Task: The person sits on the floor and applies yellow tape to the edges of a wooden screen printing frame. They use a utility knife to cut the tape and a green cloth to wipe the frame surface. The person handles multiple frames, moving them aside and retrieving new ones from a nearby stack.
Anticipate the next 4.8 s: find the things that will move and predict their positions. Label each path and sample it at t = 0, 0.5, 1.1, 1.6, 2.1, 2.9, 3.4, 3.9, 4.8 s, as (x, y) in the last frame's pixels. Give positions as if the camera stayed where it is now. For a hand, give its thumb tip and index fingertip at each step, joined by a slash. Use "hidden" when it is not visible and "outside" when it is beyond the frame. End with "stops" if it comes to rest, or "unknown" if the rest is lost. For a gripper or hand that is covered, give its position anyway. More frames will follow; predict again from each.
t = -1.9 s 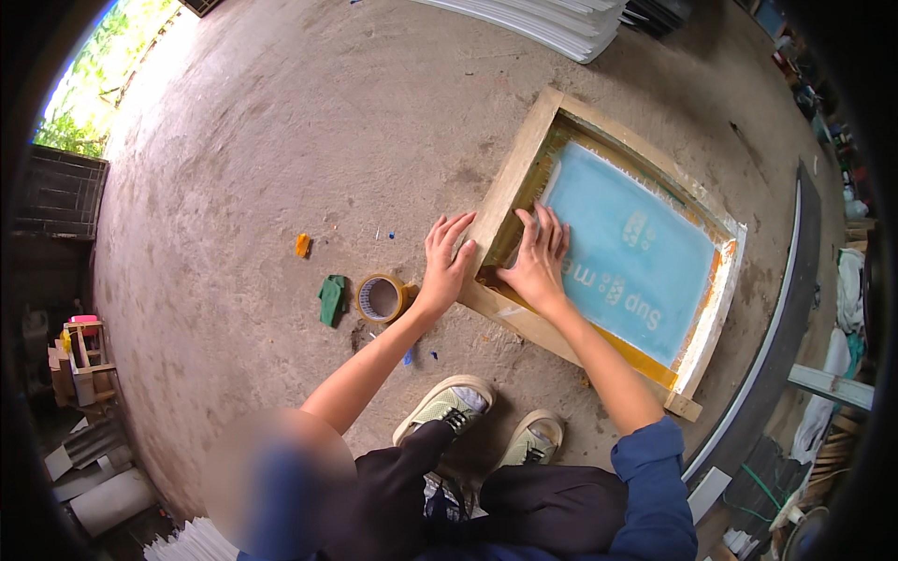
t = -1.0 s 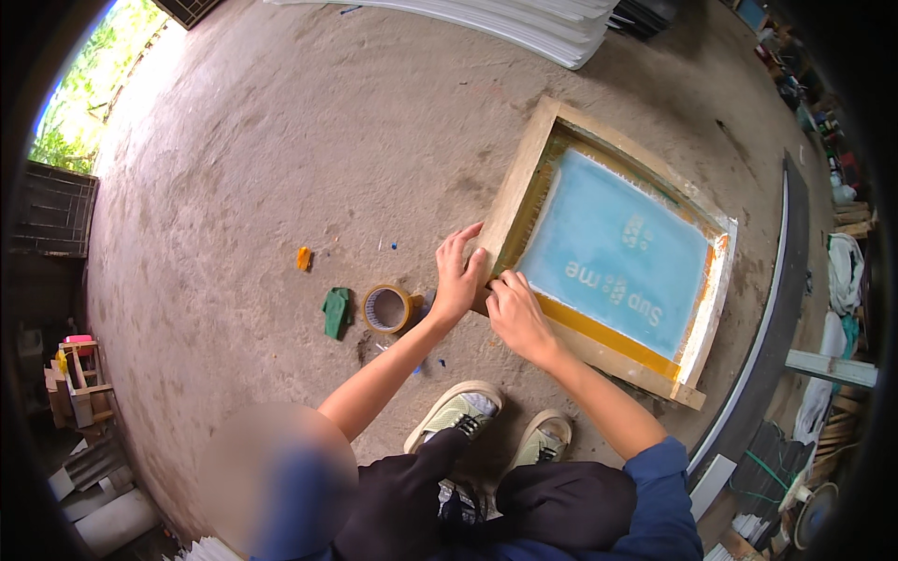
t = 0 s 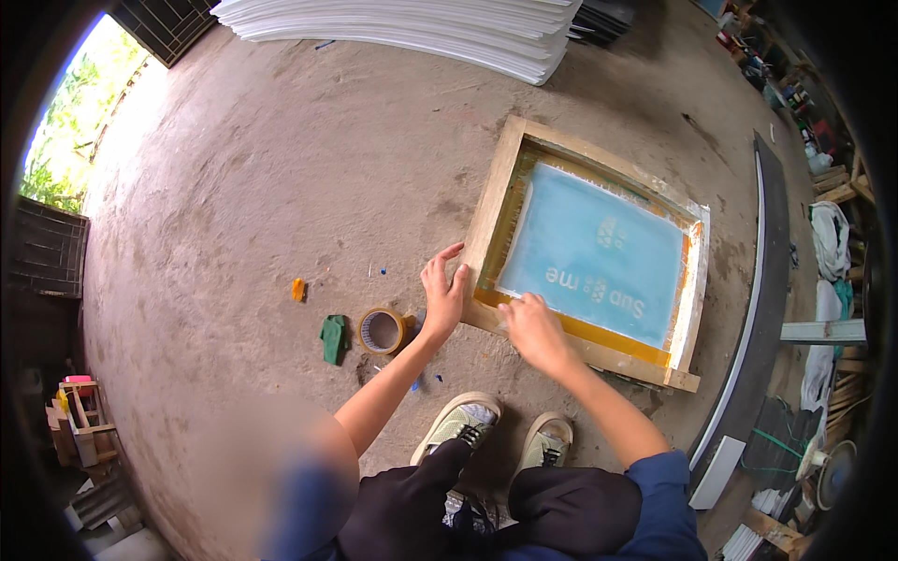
green cloth: (334, 338) (334, 338) (334, 338) (334, 338) (334, 338) (327, 332) (511, 344) (684, 345) (664, 354)
left hand: (465, 268)/(460, 247) (465, 269)/(469, 252) (468, 316)/(516, 289) (478, 326)/(498, 291) (306, 338)/(284, 320) (336, 336)/(329, 335) (495, 356)/(487, 337) (460, 304)/(453, 274) (426, 313)/(435, 291)
right hand: (506, 309)/(515, 319) (493, 314)/(495, 313) (652, 366)/(650, 353) (676, 357)/(674, 337) (535, 280)/(527, 259) (376, 349)/(374, 336) (521, 349)/(511, 327) (677, 362)/(686, 347) (646, 374)/(656, 344)

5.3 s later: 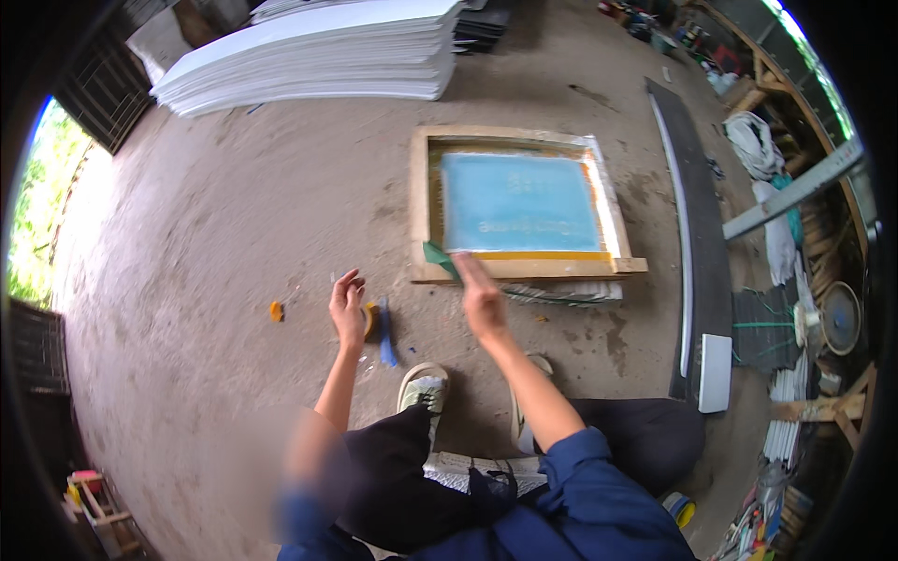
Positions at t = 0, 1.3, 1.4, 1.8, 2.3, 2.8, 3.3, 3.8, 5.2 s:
wooden screen printing frame: (516, 205) (542, 228) (544, 228) (543, 234) (537, 207) (547, 215) stops
green cloth: (441, 259) (569, 311) (569, 314) (584, 319) (626, 242) (659, 284) (481, 280) (610, 299) (608, 306)
left hand: (352, 285)/(356, 271) (430, 257)/(393, 252) (422, 223)/(386, 212) (440, 201)/(428, 180) (459, 250)/(436, 242) (468, 280)/(452, 270) (455, 295)/(456, 279) (408, 301)/(404, 290) (466, 289)/(452, 268)
right hand: (474, 280)/(461, 256) (545, 304)/(563, 320) (536, 299)/(560, 321) (543, 311)/(577, 324) (608, 254)/(631, 244) (647, 293)/(657, 277) (474, 312)/(475, 282) (624, 322)/(624, 299) (583, 301)/(585, 302)

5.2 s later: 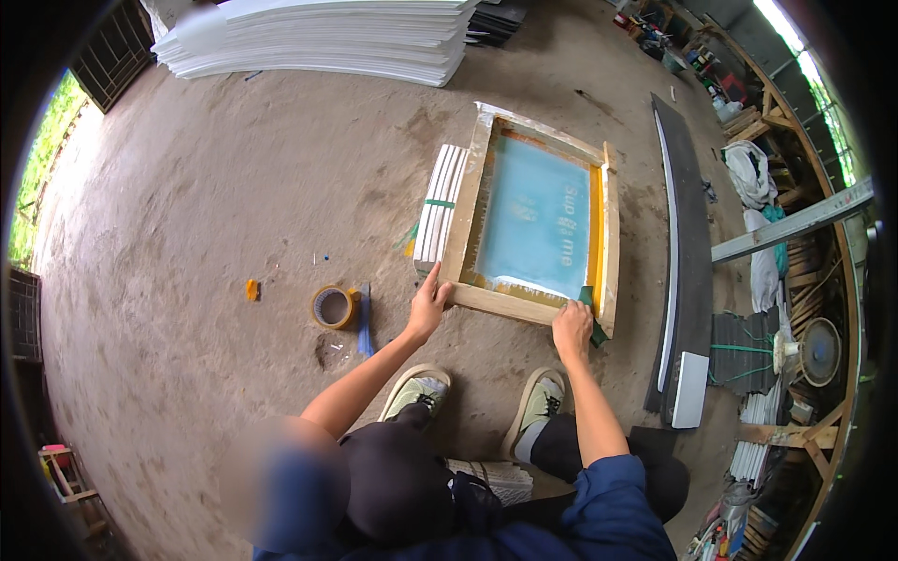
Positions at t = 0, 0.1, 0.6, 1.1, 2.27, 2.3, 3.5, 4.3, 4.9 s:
wooden screen printing frame: (536, 220) (530, 218) (535, 222) (537, 218) (542, 219) (540, 219) (551, 203) (551, 203) (539, 208)
green cloth: (591, 314) (583, 313) (504, 301) (497, 277) (501, 316) (491, 315) hidden (629, 267) (553, 306)
left hand: (449, 285)/(437, 262) (445, 284)/(433, 260) (450, 286)/(438, 261) (447, 282)/(439, 258) (469, 288)/(450, 294) (471, 288)/(452, 294) (365, 286)/(381, 286) (431, 254)/(431, 233) (433, 269)/(420, 249)
right hand: (566, 307)/(568, 308) (553, 304)/(555, 304) (463, 289)/(467, 284) (485, 265)/(493, 268) (514, 309)/(516, 310) (496, 309)/(496, 308) (470, 284)/(465, 279) (638, 262)/(641, 250) (568, 316)/(566, 295)

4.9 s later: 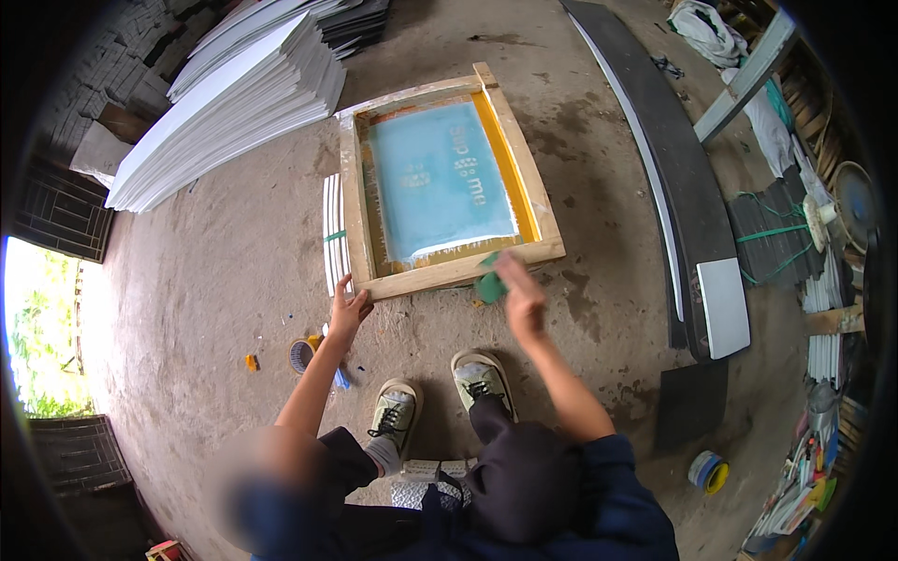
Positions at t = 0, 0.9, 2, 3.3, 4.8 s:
green cloth: (490, 280) (452, 268) (411, 262) (356, 166) (399, 369)
left hand: (364, 289)/(352, 274) (352, 303)/(354, 291) (360, 298)/(363, 288) (368, 325)/(366, 306) (322, 295)/(333, 291)
right hand: (515, 283)/(497, 264) (441, 301)/(411, 279) (397, 262)/(400, 261) (370, 154)/(349, 150) (409, 358)/(406, 357)

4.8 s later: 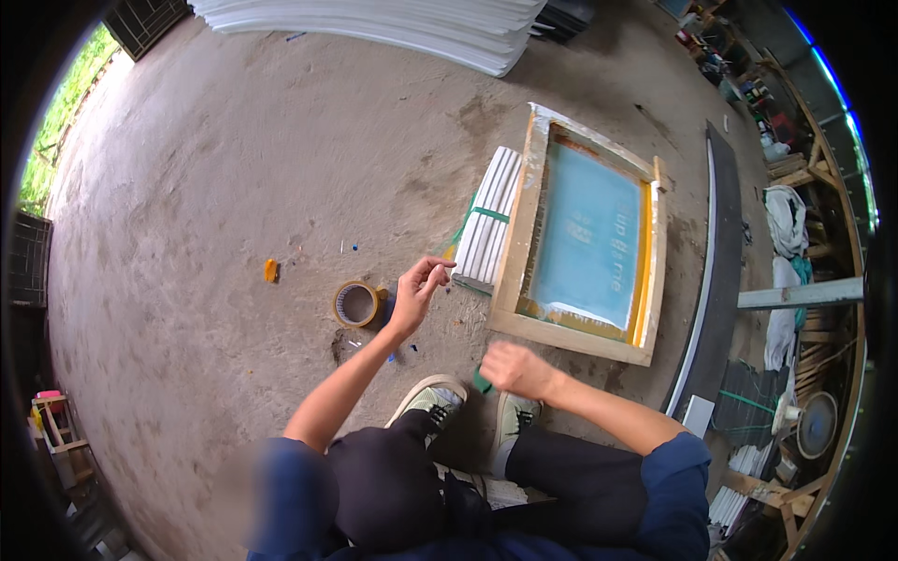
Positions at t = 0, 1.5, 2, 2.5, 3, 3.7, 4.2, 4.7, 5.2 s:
green cloth: (483, 380) (559, 299) (365, 286) (303, 323) stops
roll of yellow tape: (358, 303) (358, 303) (358, 303) (358, 303) (361, 298) (560, 333) (593, 342) (460, 311) (435, 323)
left hand: (443, 267)/(453, 267) (471, 291)/(475, 291) (376, 282)/(374, 252) (355, 312)/(337, 289) (362, 326)/(370, 316) (538, 364)/(538, 331) (598, 350)/(578, 327) (480, 313)/(456, 303) (456, 322)/(439, 323)
right hand: (496, 373)/(496, 372) (568, 307)/(555, 309) (380, 302)/(361, 267) (419, 290)/(416, 277) (404, 296)/(383, 269) (594, 307)/(593, 299) (611, 319)/(611, 314) (536, 289)/(539, 289) (508, 304)/(521, 284)

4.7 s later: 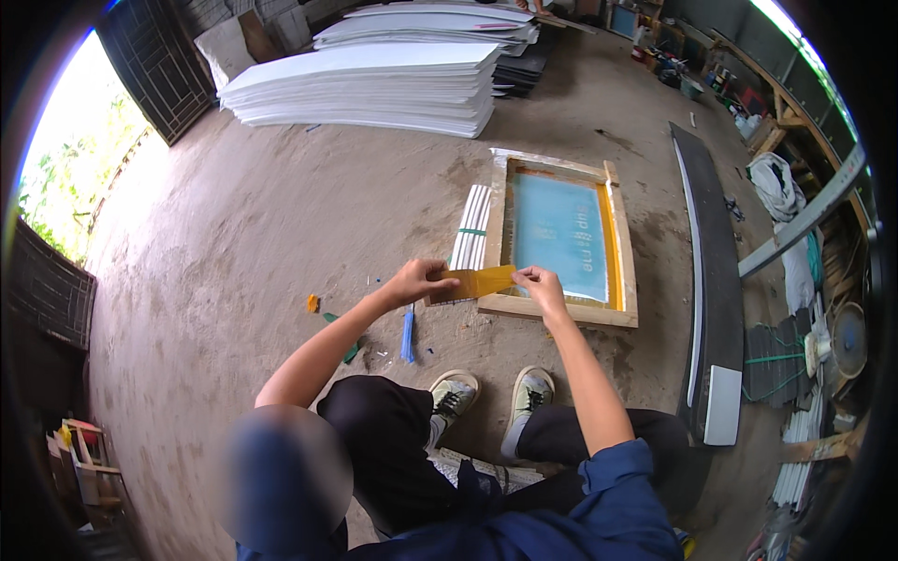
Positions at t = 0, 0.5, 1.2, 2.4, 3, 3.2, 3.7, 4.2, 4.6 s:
roll of yellow tape: (446, 286) (437, 311) (445, 325) (449, 311) (466, 319) (466, 319) (468, 313) stops
blue utility knife: (408, 335) (408, 335) (408, 335) (525, 317) (505, 321) (504, 322) (543, 343) (525, 312) (524, 291)
left hand: (459, 283)/(445, 285) (452, 307)/(442, 314) (456, 322)/(445, 323) (484, 309)/(482, 299) (487, 301)/(479, 293) (487, 300)/(481, 294) (482, 297)/(475, 283) (486, 311)/(474, 291) (488, 310)/(476, 289)
right hand: (512, 275)/(516, 277) (500, 299)/(508, 284) (497, 297)/(530, 277) (510, 294)/(507, 303) (496, 310)/(505, 311) (495, 310)/(505, 312) (518, 313)/(528, 320) (508, 311)/(516, 300) (510, 285)/(517, 275)

